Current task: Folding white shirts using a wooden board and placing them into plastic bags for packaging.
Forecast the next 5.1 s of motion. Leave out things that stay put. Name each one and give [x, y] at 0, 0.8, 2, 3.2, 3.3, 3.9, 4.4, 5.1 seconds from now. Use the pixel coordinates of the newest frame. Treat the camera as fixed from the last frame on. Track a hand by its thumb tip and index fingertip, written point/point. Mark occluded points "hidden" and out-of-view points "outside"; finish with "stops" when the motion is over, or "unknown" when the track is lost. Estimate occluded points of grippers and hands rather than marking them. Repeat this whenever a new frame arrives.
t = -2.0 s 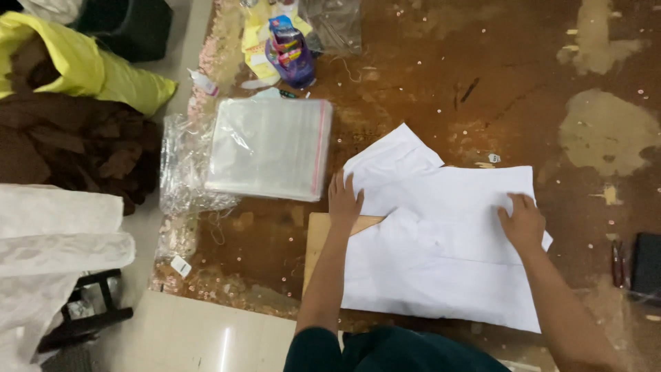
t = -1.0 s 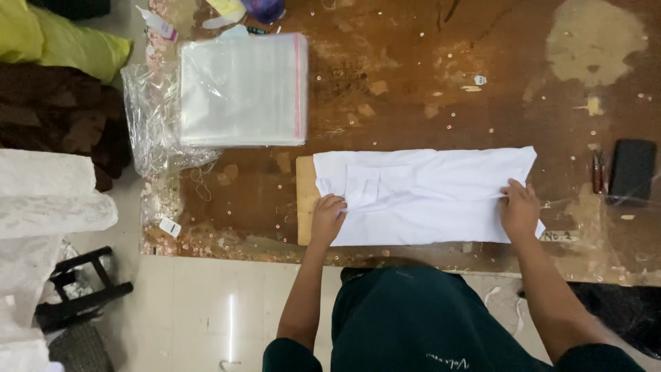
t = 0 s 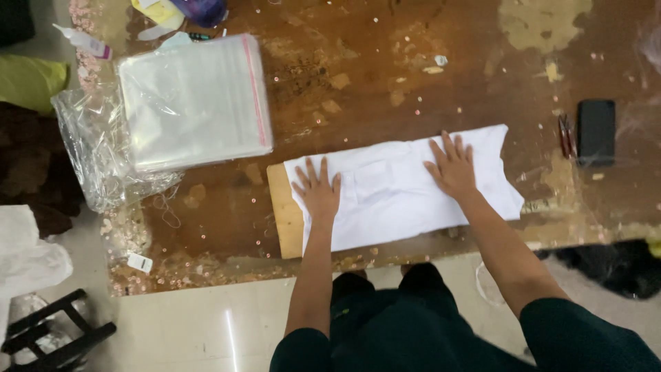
white shirt: [403, 188] [389, 182] [332, 211] [356, 209] [354, 209] [353, 210] [344, 198] [358, 197]
wooden folding board: [283, 211] [283, 211] [283, 211] [418, 231] [417, 230] [395, 258] [406, 214] [473, 219]
left hand: [338, 177]/[324, 159] [491, 231]/[500, 200] [311, 254]/[311, 249] [371, 274]/[366, 264] [366, 269]/[361, 262] [324, 206]/[308, 191] [321, 192]/[308, 177] [347, 164]/[339, 145]
right hand: [433, 162]/[439, 141] [481, 134]/[488, 115] [303, 182]/[290, 171] [408, 176]/[394, 180] [401, 180]/[389, 179] [315, 192]/[308, 170] [365, 183]/[371, 160] [527, 230]/[526, 237]

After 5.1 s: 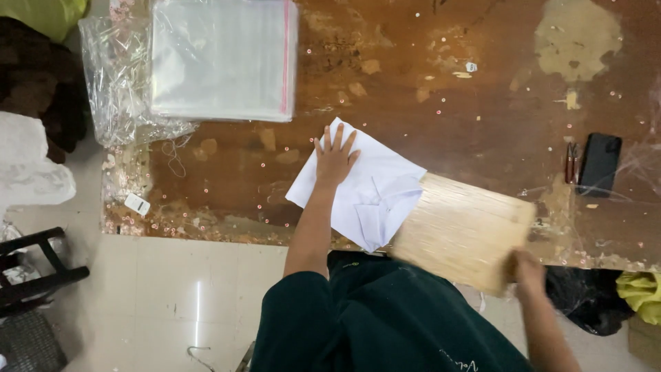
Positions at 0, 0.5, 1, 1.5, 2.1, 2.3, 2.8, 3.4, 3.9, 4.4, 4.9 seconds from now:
white shirt: [362, 188] [358, 189] [356, 196] [388, 200] [377, 170] [376, 166] [377, 164] [396, 177] [447, 199] [473, 210] [420, 227]
wooden folding board: [463, 232] [498, 140] [489, 122] stops
clear plastic bag: [223, 60] [223, 60] [223, 60] [223, 60] [223, 60] [220, 56] [221, 59] [313, 114] [334, 188] [333, 177] [338, 189]
left hand: [359, 153]/[354, 134] [337, 227]/[323, 224] [362, 233]/[341, 236] [373, 225]/[350, 197] [337, 155]/[338, 151] [277, 104]/[272, 100] [272, 101]/[266, 100] [320, 181]/[316, 177] [377, 232]/[373, 225] [390, 199]/[391, 181] [388, 225]/[400, 216]
right hand: [512, 250]/[510, 257] [532, 176]/[545, 174] [388, 174]/[394, 165] [416, 204]/[420, 183] [379, 177]/[387, 179] [379, 174]/[389, 180] [379, 170]/[386, 177] [398, 186]/[404, 194] [450, 213]/[458, 220] [476, 229]/[478, 218] [434, 238]/[425, 232]

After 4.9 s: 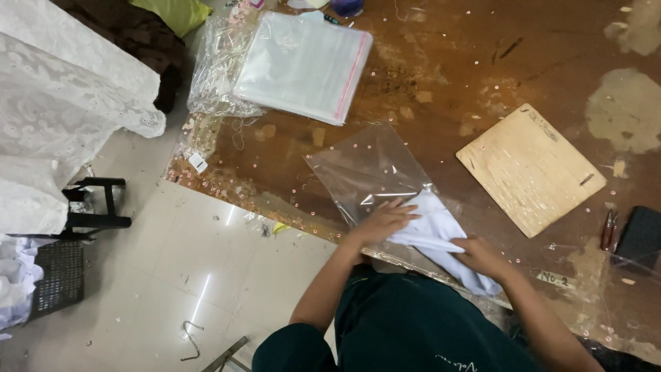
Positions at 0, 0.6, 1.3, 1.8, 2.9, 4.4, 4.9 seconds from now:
white shirt: [439, 236] [383, 172] [369, 190] [374, 192] [424, 156] [419, 164] [415, 166]
clear plastic bag: [372, 184] [382, 186] [378, 195] [378, 198] [425, 169] [418, 174] [414, 168]
left hand: [409, 222]/[423, 218] [439, 251]/[450, 237] [391, 248]/[386, 223] [360, 228]/[346, 223] [390, 230]/[385, 222] [353, 222]/[361, 204] [366, 229]/[366, 225]
right hand: [451, 253]/[443, 246] [400, 215]/[400, 206] [387, 212]/[397, 189] [398, 228]/[408, 203] [434, 239]/[439, 231] [525, 252]/[543, 230] [462, 235]/[462, 234]

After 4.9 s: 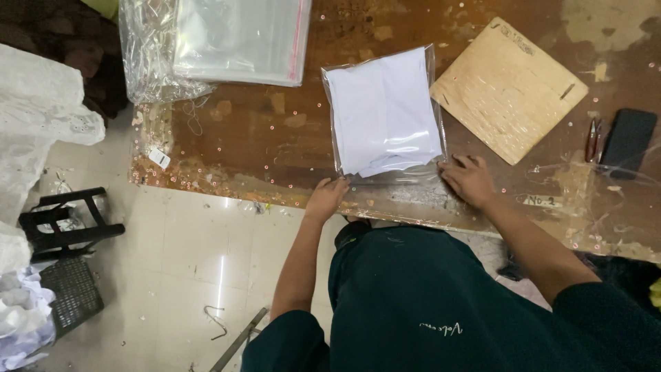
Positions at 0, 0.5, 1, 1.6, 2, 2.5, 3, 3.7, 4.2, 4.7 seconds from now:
white shirt: [383, 114] [386, 125] [385, 126] [386, 158] outside stops
clear plastic bag: [383, 116] [386, 125] [385, 126] [386, 158] outside stops
left hand: [344, 190]/[344, 186] [345, 171]/[339, 164] [364, 194]/[361, 170] [402, 219]/[407, 206] [407, 200]/[414, 184] [460, 200]/[453, 184] [471, 277]/[478, 261] outside outside outside
right hand: [443, 176]/[443, 175] [442, 159]/[444, 157] [427, 181]/[429, 159] [385, 114]/[389, 109] [467, 104]/[464, 106] [448, 205]/[448, 183] [452, 261]/[462, 249] outside outside outside

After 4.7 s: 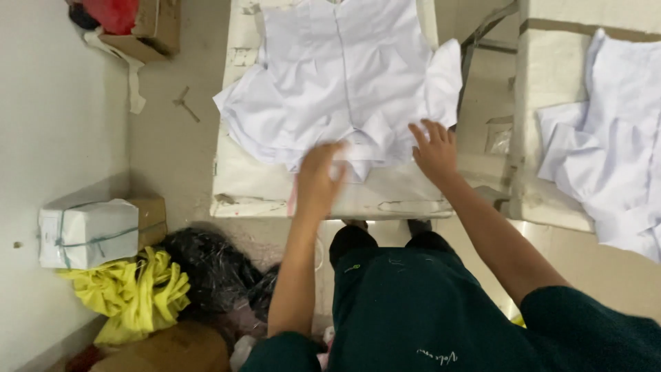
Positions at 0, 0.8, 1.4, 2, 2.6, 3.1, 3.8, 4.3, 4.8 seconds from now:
white shirt: [341, 83] [336, 79] [276, 227] [390, 337] [467, 285] [647, 232] outside [660, 110] outside
left hand: [340, 177]/[347, 169] [293, 137]/[298, 126] [333, 335]/[332, 332] outside outside/[428, 366] outside outside [638, 165]/[643, 160] [660, 163]/outside
right hand: [417, 146]/[413, 126] [415, 104]/[403, 101] [384, 243]/[380, 232] [405, 317]/[397, 313] [580, 315]/[578, 313] outside outside outside outside

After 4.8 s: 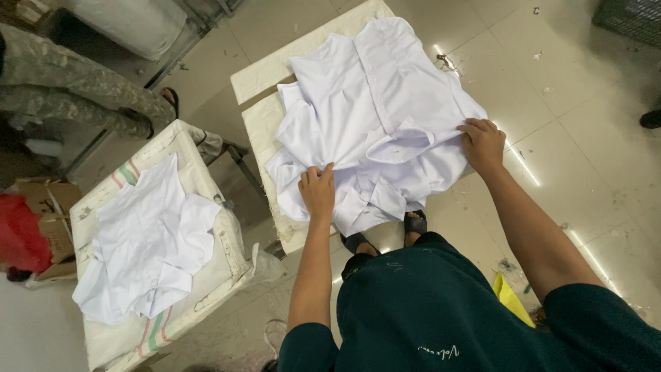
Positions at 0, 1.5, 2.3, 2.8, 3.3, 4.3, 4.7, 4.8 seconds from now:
white shirt: [377, 98] [388, 116] stops
white shirt: [145, 243] [145, 243] [145, 243] [145, 243] [145, 243] [138, 244] [119, 254] [115, 259]
left hand: [329, 173]/[331, 167] [317, 218]/[320, 211] [323, 248]/[318, 229] [281, 317]/[274, 301] [147, 340]/[143, 333] [122, 316]/[119, 308] [62, 328]/[67, 323] [53, 336]/[58, 330]
right hand: [466, 134]/[460, 131] [448, 182]/[440, 175] [411, 194]/[409, 166] [398, 228]/[405, 204] [227, 286]/[222, 282] [179, 283]/[169, 275] [151, 289]/[143, 278] [147, 292]/[139, 282]

